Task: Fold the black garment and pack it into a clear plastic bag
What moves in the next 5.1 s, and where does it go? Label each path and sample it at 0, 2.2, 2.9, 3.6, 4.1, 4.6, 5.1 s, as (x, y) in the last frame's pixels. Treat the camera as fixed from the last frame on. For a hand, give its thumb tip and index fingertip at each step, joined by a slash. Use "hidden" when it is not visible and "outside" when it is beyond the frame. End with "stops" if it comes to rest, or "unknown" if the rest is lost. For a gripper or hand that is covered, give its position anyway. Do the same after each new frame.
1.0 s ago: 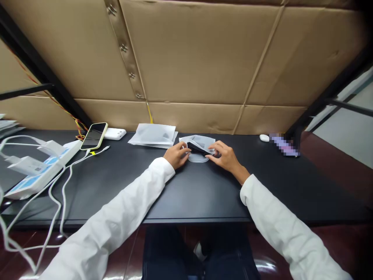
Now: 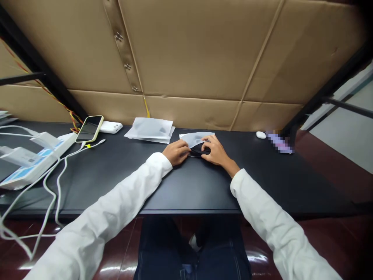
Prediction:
black garment: (198, 150) (208, 158) (196, 159) (198, 155) (198, 159) (199, 156) (201, 157)
left hand: (189, 152)/(191, 152) (188, 175)/(198, 163) (174, 149)/(172, 147) (177, 146)/(175, 142) (180, 154)/(176, 150) (176, 145)/(174, 143) (181, 174)/(180, 167)
right hand: (204, 154)/(203, 152) (237, 129)/(235, 131) (223, 150)/(223, 143) (227, 135)/(227, 135) (220, 140)/(225, 139) (223, 137)/(224, 130) (232, 171)/(227, 155)

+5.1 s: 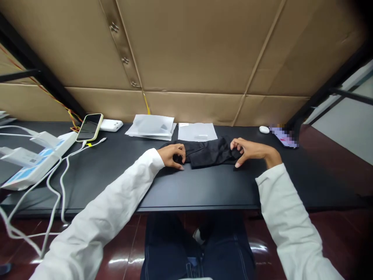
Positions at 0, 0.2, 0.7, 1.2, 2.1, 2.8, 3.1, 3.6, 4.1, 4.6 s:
black garment: (204, 153) (204, 153) (202, 152) (195, 168) (197, 177) (194, 175) (195, 170) (202, 165) (199, 166) (202, 164)
left hand: (184, 171)/(183, 164) (177, 163)/(179, 158) (176, 155)/(175, 152) (175, 147)/(175, 142) (170, 163)/(178, 156) (170, 155)/(177, 149) (172, 146)/(175, 141) (173, 145)/(171, 140) (173, 146)/(173, 141) (176, 143)/(174, 136)
right hand: (236, 166)/(231, 151) (235, 165)/(232, 157) (234, 154)/(233, 152) (232, 145)/(228, 144) (238, 165)/(227, 158) (229, 157)/(218, 154) (230, 147)/(226, 141) (230, 142)/(230, 137) (208, 157)/(203, 147) (228, 145)/(232, 143)

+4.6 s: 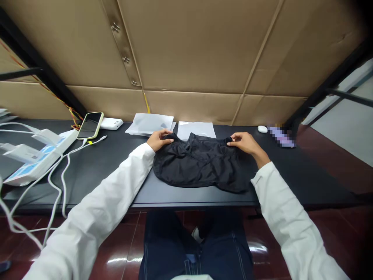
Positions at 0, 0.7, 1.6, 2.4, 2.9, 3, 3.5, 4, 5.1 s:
black garment: (200, 163) (198, 163) (198, 162) (200, 165) (204, 159) (207, 155) (198, 158) (203, 143) (188, 154)
left hand: (175, 141)/(173, 134) (168, 171)/(183, 149) (170, 168)/(174, 162) (155, 183)/(177, 171) (189, 158)/(191, 157) (195, 161)/(195, 160) (192, 147)/(193, 146) (189, 144)/(190, 138) unknown
right hand: (227, 144)/(230, 141) (224, 154)/(221, 148) (235, 145)/(237, 146) (231, 148)/(234, 145) (226, 141)/(228, 138) (228, 135)/(229, 132) (199, 170)/(202, 160) (205, 156)/(206, 147) (200, 155)/(189, 154)

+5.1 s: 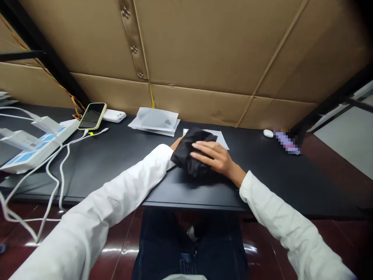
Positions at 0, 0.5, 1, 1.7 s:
black garment: (192, 154) (197, 157) (205, 138) (205, 145)
right hand: (204, 156)/(193, 153) (205, 157)/(196, 157) (210, 147)/(209, 147) (207, 147)/(203, 141)

